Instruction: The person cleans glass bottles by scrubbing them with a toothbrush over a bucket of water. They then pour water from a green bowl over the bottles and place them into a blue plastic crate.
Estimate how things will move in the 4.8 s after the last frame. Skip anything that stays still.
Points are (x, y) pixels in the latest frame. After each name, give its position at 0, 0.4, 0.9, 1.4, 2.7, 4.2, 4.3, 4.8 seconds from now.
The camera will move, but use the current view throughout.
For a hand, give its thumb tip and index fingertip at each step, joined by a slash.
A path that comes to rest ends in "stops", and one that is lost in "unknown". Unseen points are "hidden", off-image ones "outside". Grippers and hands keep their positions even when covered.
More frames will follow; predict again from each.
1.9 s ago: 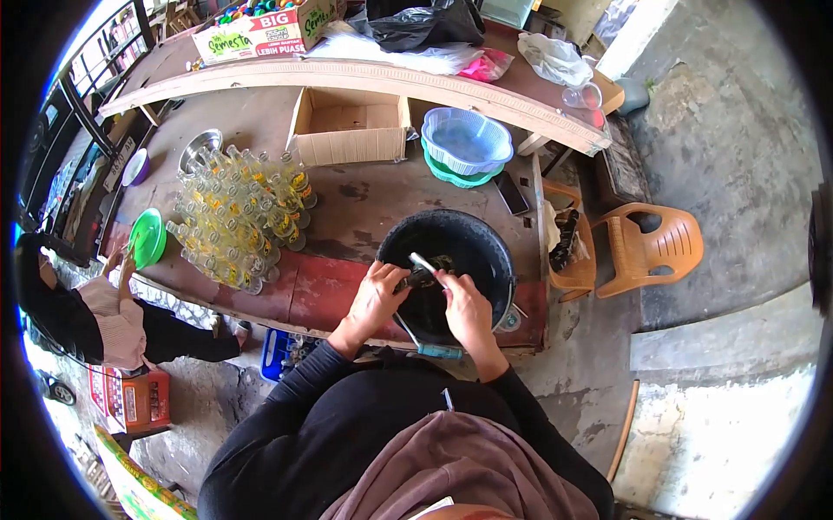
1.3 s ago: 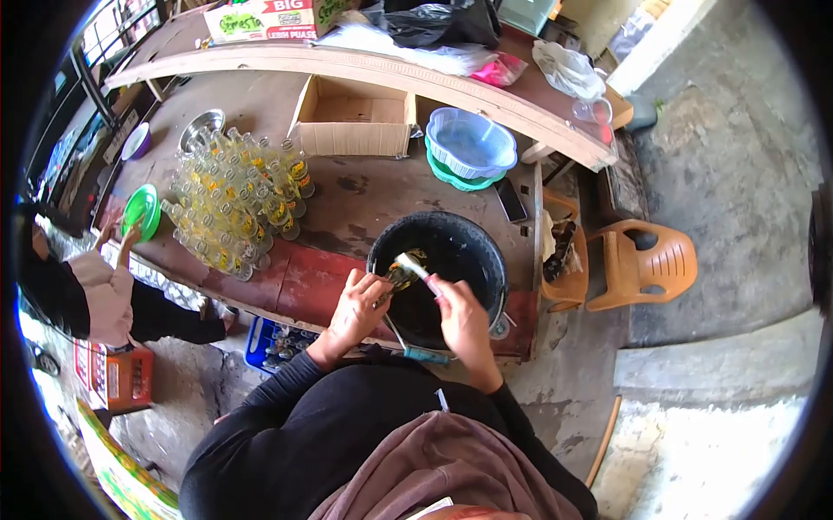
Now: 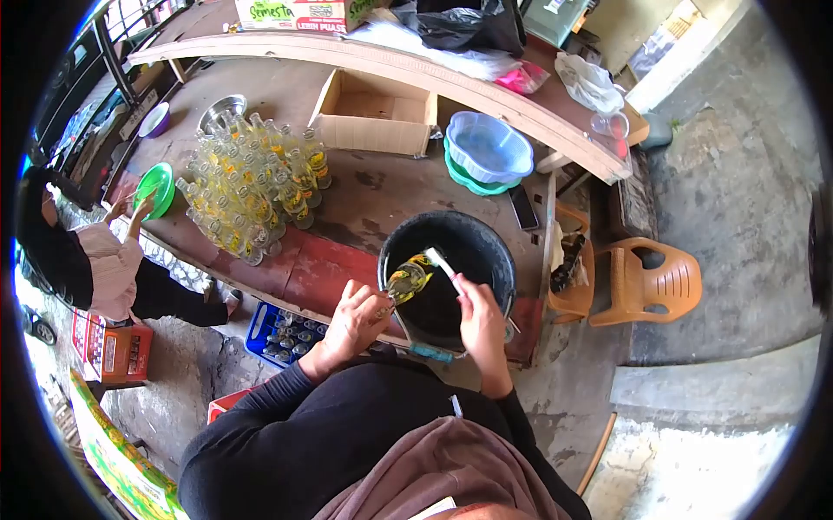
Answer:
clear glass bottle with yellow label: (409, 278) (406, 284) (421, 279) (423, 272) (427, 269) (406, 271) stops
pink and white toothbrush: (452, 274) (437, 286) (448, 293) (465, 287) (446, 288) (458, 284) (444, 270) (434, 274)
left hand: (388, 309)/(388, 300) (409, 292)/(408, 278) (430, 284)/(427, 262) (431, 242)/(429, 227) (434, 242)/(446, 230) (393, 283)/(389, 269) (392, 287)/(391, 275) (383, 293)/(393, 288)

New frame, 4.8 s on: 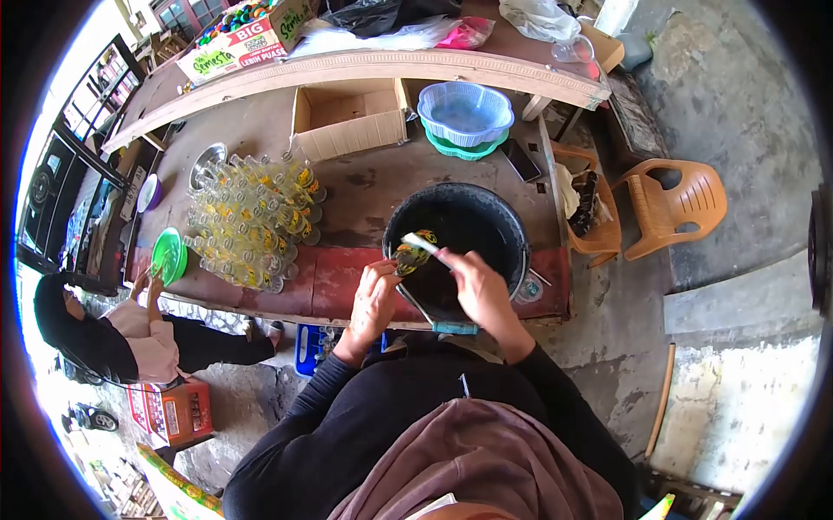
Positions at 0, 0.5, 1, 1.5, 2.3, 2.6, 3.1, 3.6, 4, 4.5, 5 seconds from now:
clear glass bottle with yellow label: (411, 255) (412, 254) (403, 260) (405, 259) (417, 243) (433, 238) (450, 247) (445, 245) (434, 241) (420, 245) (429, 233)
pink and white toothbrush: (437, 251) (459, 242) (432, 259) (466, 246) (457, 262) (458, 266) (468, 259) (477, 239) (438, 248) (463, 243) (474, 238)
left hand: (392, 282)/(399, 275) (384, 283)/(386, 279) (372, 287)/(365, 281) (380, 276)/(368, 267) (419, 221)/(412, 210) (436, 218)/(426, 209) (442, 216)/(421, 213) (427, 221)/(411, 229) (414, 251)/(407, 241) (408, 256)/(405, 240) (414, 240)/(405, 226)
right hand: (462, 268)/(450, 248) (472, 261)/(461, 239) (459, 275)/(447, 254) (474, 262)/(465, 242) (475, 261)/(464, 254) (473, 261)/(462, 257) (485, 253)/(471, 247) (490, 252)/(482, 237) (461, 263)/(454, 246) (468, 253)/(463, 239) (484, 247)/(481, 235)

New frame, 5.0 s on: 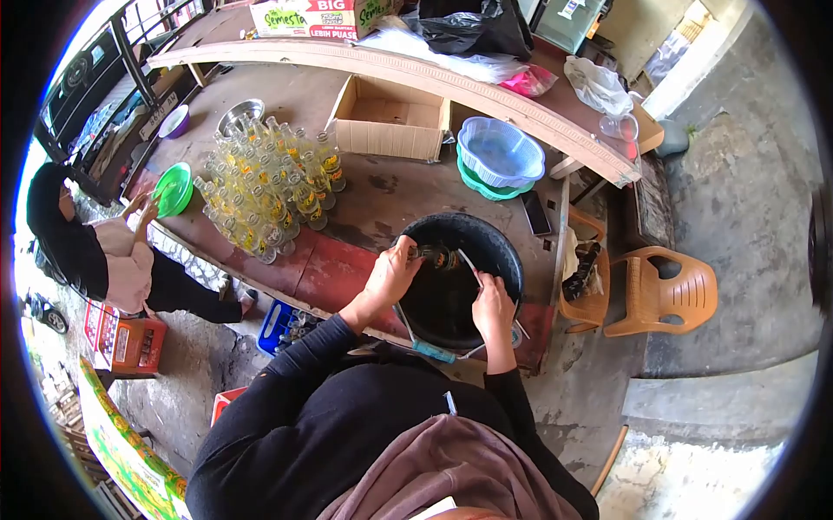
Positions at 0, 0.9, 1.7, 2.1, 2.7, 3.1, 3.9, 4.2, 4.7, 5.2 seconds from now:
clear glass bottle with yellow label: (436, 256) (404, 275) (405, 280) (403, 282) (413, 285) (414, 284) (414, 278) (419, 266) (429, 252) (436, 253)
pink and white toothbrush: (475, 273) (437, 276) (444, 287) (451, 290) (456, 298) (469, 293) (476, 275) (449, 275) (471, 281) (461, 270)
left hand: (419, 258)/(415, 242) (375, 296)/(376, 277) (383, 305)/(392, 293) (384, 310)/(394, 294) (370, 319)/(396, 303) (378, 312)/(395, 304) (391, 287)/(395, 272) (405, 262)/(403, 247) (434, 226)/(423, 214) (453, 232)/(446, 216)
right hand: (481, 284)/(482, 273) (457, 293)/(455, 275) (455, 305)/(454, 284) (458, 308)/(457, 287) (463, 316)/(465, 296) (470, 310)/(473, 293) (483, 286)/(480, 274) (461, 291)/(457, 277) (482, 282)/(475, 276) (476, 273)/(468, 268)

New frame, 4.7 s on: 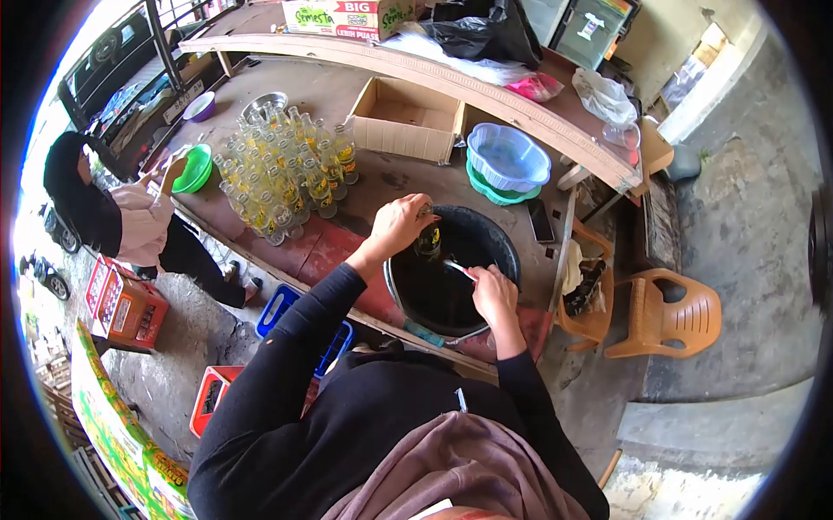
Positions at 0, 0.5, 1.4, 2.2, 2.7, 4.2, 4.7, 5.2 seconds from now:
clear glass bottle with yellow label: (428, 238) (436, 242) (428, 255) (408, 261) (414, 268) (398, 252) (400, 252) (407, 257)
pink and white toothbrush: (469, 273) (457, 258) (462, 261) (436, 260) (453, 255) (470, 282) (476, 266) (455, 267)
left hand: (435, 213)/(426, 201) (453, 222)/(448, 207) (417, 244)/(414, 228) (377, 280)/(383, 274) (392, 273)/(398, 263) (372, 274)/(384, 232) (373, 272)/(385, 231) (378, 269)/(395, 236)
right hand: (479, 274)/(472, 269) (472, 262)/(464, 256) (471, 272)/(469, 261) (450, 276)/(450, 263) (447, 277)/(458, 254) (484, 288)/(478, 274) (479, 284)/(479, 263) (465, 293)/(464, 269)

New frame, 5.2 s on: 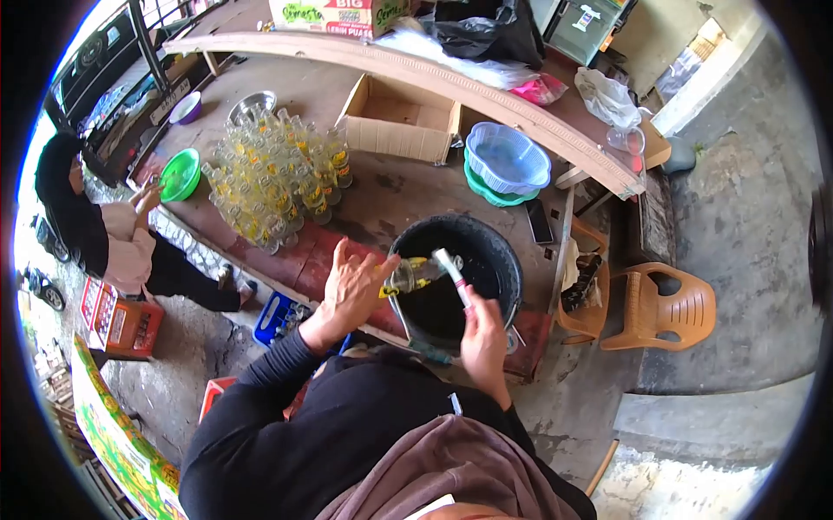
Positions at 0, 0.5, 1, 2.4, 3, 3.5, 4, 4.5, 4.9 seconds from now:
clear glass bottle with yellow label: (410, 274) (406, 278) (409, 279) (405, 279) (396, 283) (393, 283) (401, 278) stops
pink and white toothbrush: (459, 283) (443, 287) (477, 283) (432, 304) (456, 288) (445, 295) (470, 283) (439, 297) (466, 288)
left hand: (380, 286)/(397, 253) (378, 286)/(396, 255) (381, 296)/(397, 260) (375, 299)/(391, 262) (375, 306)/(388, 274) (372, 308)/(383, 277) (379, 300)/(388, 258) (372, 299)/(391, 263) (368, 299)/(392, 266)
right hand: (470, 309)/(469, 286) (462, 313)/(461, 286) (481, 309)/(481, 286) (454, 326)/(450, 297) (467, 312)/(464, 295) (464, 315)/(463, 297) (473, 309)/(473, 288) (458, 318)/(457, 296) (475, 311)/(476, 294)

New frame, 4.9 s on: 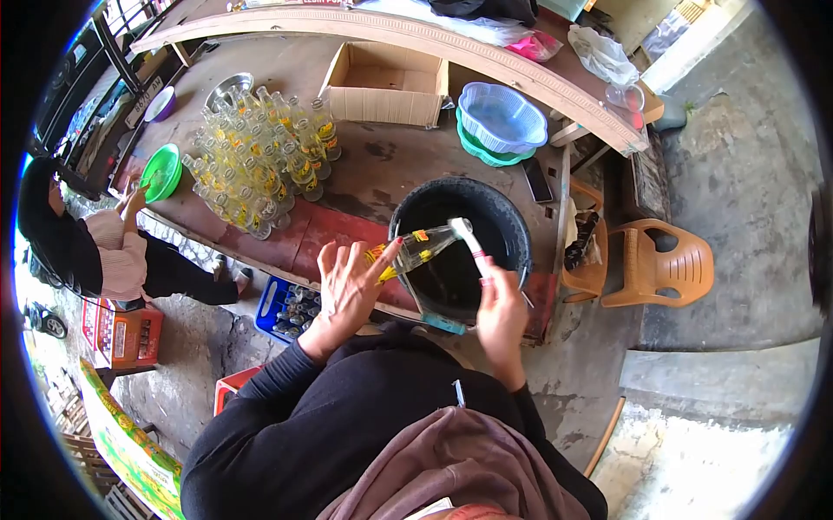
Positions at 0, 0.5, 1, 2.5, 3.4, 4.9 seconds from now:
clear glass bottle with yellow label: (409, 251) (412, 250) (411, 249) (420, 190) (470, 254) (420, 237)
pink and white toothbrush: (478, 253) (475, 250) (464, 251) (524, 245) (502, 229) (462, 246)
left hand: (374, 275)/(397, 237) (372, 268)/(400, 237) (370, 267)/(400, 239) (415, 247)/(409, 186) (459, 269)/(469, 234) (396, 246)/(391, 239)
right hand: (488, 278)/(488, 259) (484, 281)/(484, 256) (483, 278)/(481, 254) (526, 265)/(532, 249) (470, 257)/(486, 238) (474, 277)/(465, 245)

